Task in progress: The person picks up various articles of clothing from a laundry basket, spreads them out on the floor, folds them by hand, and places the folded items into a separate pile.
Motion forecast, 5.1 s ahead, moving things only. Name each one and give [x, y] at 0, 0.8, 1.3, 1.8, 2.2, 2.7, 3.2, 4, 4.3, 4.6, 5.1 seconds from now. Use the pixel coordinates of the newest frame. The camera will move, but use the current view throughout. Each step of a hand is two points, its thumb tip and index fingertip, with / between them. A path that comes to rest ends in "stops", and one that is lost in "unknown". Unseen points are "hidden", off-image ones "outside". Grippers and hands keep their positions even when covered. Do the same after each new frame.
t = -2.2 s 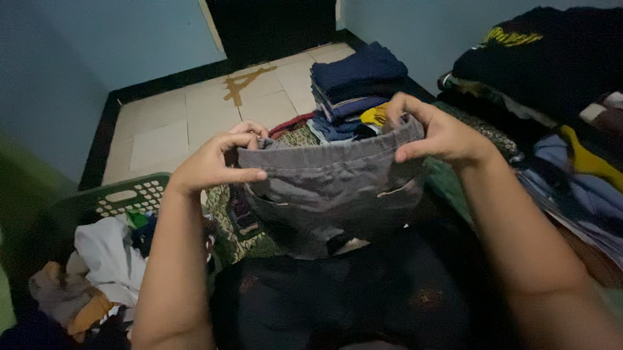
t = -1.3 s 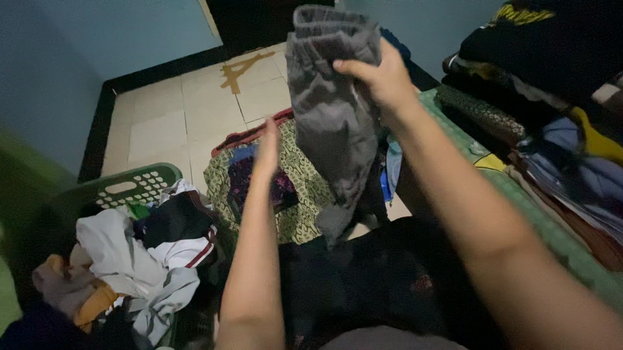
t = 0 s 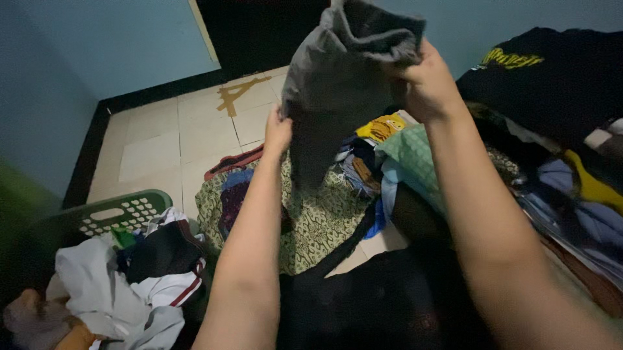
gray pants: [336, 87] [326, 235] [322, 212] [324, 213] [322, 209] [260, 141] [258, 184] [240, 189] stops
black T-shirt with white lettering: [112, 318] [112, 318] [112, 318] [112, 318] [112, 318] [112, 318] [112, 318] [112, 318] [115, 348] [150, 275] [328, 177]
left hand: [291, 120]/[290, 106] [297, 257]/[304, 258] [294, 221]/[304, 233] [310, 240]/[298, 241] [315, 216]/[323, 221] [248, 144]/[247, 142] [246, 233]/[230, 233] [145, 228]/[127, 216] [124, 333]/[100, 337] [157, 258]/[146, 232] [327, 195]/[311, 174]
right hand: [387, 69]/[384, 40] [350, 260]/[338, 249] [330, 191]/[347, 176] [332, 222]/[339, 206] [336, 217]/[341, 218] [278, 133]/[281, 117] [282, 223]/[275, 202] [178, 244]/[171, 219] [156, 347]/[116, 315] [177, 271]/[159, 242] [316, 160]/[324, 157]

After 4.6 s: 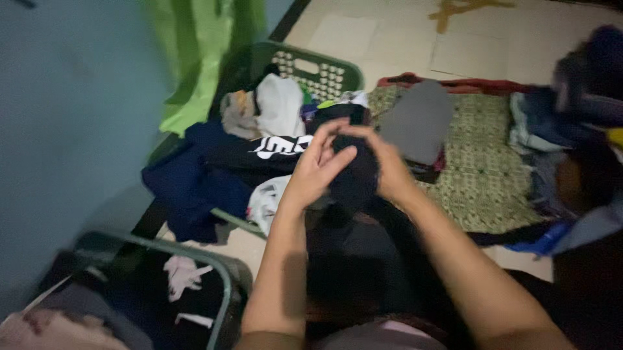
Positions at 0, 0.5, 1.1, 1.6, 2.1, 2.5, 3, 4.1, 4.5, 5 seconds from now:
black T-shirt with white lettering: [326, 160] [574, 183] [568, 198] [563, 226] [555, 230] [546, 223] [532, 237] [531, 194] [615, 238] [517, 228]
left hand: [353, 152]/[348, 120] [552, 203]/[541, 164] [480, 133]/[494, 124] [540, 175]/[604, 97] [592, 214]/[582, 180] [573, 185]/[541, 144] [472, 217]/[470, 188] [559, 133]/[543, 120] [621, 168]/outside [556, 227]/[538, 212]
right hand: [347, 172]/[349, 136] [599, 156]/[593, 155] outside [584, 173]/[599, 161] [525, 194]/[516, 171] [574, 186]/[554, 184] [582, 208]/[581, 201] [590, 125]/[591, 132] [598, 180]/[590, 150] [600, 208]/[593, 175]

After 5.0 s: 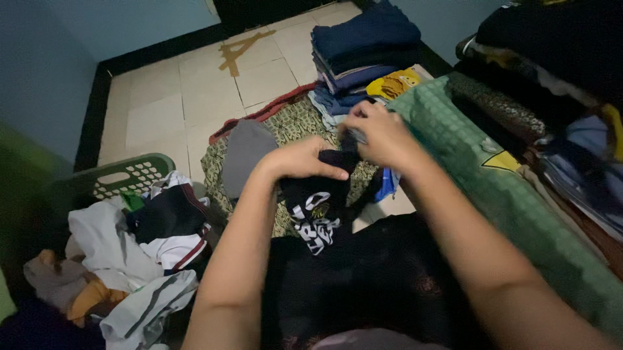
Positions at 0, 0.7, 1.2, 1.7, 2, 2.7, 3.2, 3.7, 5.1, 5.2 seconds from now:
black T-shirt with white lettering: [319, 199] [330, 141] [294, 67] [300, 125] [297, 113] [294, 189] stops
off-white garment: [109, 245] [109, 245] [109, 245] [109, 245] [109, 245] [109, 245] [109, 245] [128, 221] [310, 155] [307, 165]
left hand: [340, 181]/[332, 175] [330, 150]/[328, 125] [305, 163]/[310, 155] [316, 210]/[314, 207] [320, 197]/[308, 193] [279, 186]/[267, 174] [208, 247]/[165, 226] [129, 223]/[120, 222] [256, 150]/[263, 141] [330, 159]/[313, 131]
right hand: [359, 148]/[339, 132] [347, 113]/[342, 112] [354, 147]/[338, 132] [340, 191]/[340, 183] [330, 186]/[328, 165] [344, 254]/[343, 240] [336, 249]/[338, 241] [321, 230]/[321, 223] [353, 156]/[361, 140] [333, 212]/[336, 158]

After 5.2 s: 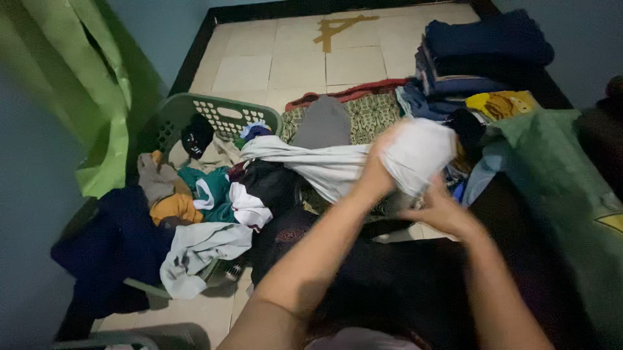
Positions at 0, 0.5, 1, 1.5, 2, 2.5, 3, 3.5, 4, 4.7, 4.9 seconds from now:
off-white garment: [389, 160] [456, 164] [545, 174] [463, 240] [396, 217] [383, 232] [425, 229] [383, 225] [387, 214] [379, 216] [375, 218]
left hand: [420, 162]/[413, 128] [343, 190]/[330, 141] [414, 132]/[411, 115] [397, 200]/[402, 211] [350, 177]/[353, 186] [350, 208]/[329, 204] [390, 220]/[390, 214] [390, 192]/[395, 176] [362, 196]/[378, 196] [377, 202]/[385, 198] [372, 194]/[383, 197]
right hand: [397, 216]/[418, 163] [445, 176]/[461, 151] [528, 156]/[557, 139] [404, 214]/[403, 207] [392, 242]/[380, 229] [437, 203]/[418, 205] [462, 161]/[453, 166] [393, 218]/[392, 205] [441, 192]/[446, 180] [358, 241]/[357, 230] [362, 256]/[357, 236]

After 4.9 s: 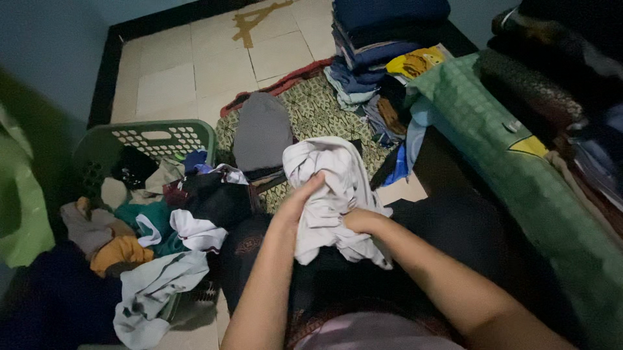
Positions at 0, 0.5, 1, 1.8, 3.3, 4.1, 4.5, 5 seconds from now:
off-white garment: [334, 197] [328, 199] [333, 201] [334, 205] [325, 198] [318, 186] [346, 160] [333, 219]
left hand: [319, 177]/[332, 176] [300, 186]/[318, 177] [316, 191]/[334, 186] [306, 186]/[329, 180] [276, 168]/[286, 165] [335, 199]/[309, 174] [279, 133]/[274, 113] [294, 161]/[310, 161]
right hand: [333, 236]/[324, 219] [348, 202]/[346, 196] [357, 219]/[363, 211] [385, 190]/[389, 172] [350, 238]/[346, 210] [330, 173]/[313, 166] [403, 119]/[381, 112] [341, 198]/[347, 196]

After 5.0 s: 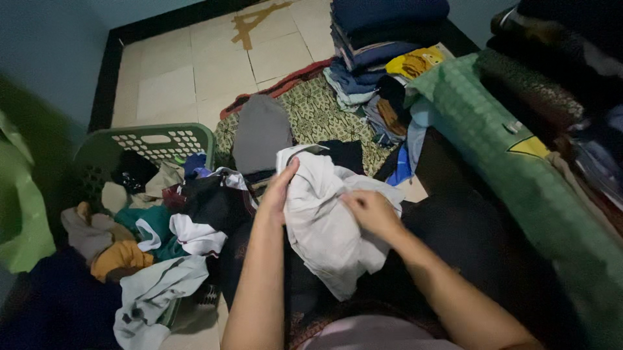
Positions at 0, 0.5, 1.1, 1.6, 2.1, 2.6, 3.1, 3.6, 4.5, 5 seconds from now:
off-white garment: [333, 219] [333, 216] [345, 213] [361, 207] [331, 212] [326, 217] [338, 224] [341, 220] [347, 216] [340, 223]
left hand: [293, 160]/[309, 160] [283, 161]/[295, 163] [330, 204]/[325, 180] [356, 246]/[356, 206] [299, 180]/[317, 176] [290, 192]/[303, 182] [320, 210]/[328, 196] [325, 215]/[326, 206] [341, 212]/[340, 195] [323, 215]/[339, 203]
right hand: [340, 197]/[346, 195] [353, 226]/[352, 228] [333, 198]/[331, 193] [355, 173]/[354, 165] [347, 179]/[363, 165] [347, 254]/[347, 253] [322, 245]/[320, 244] [355, 177]/[367, 168] [354, 188]/[349, 181] [337, 242]/[328, 230]

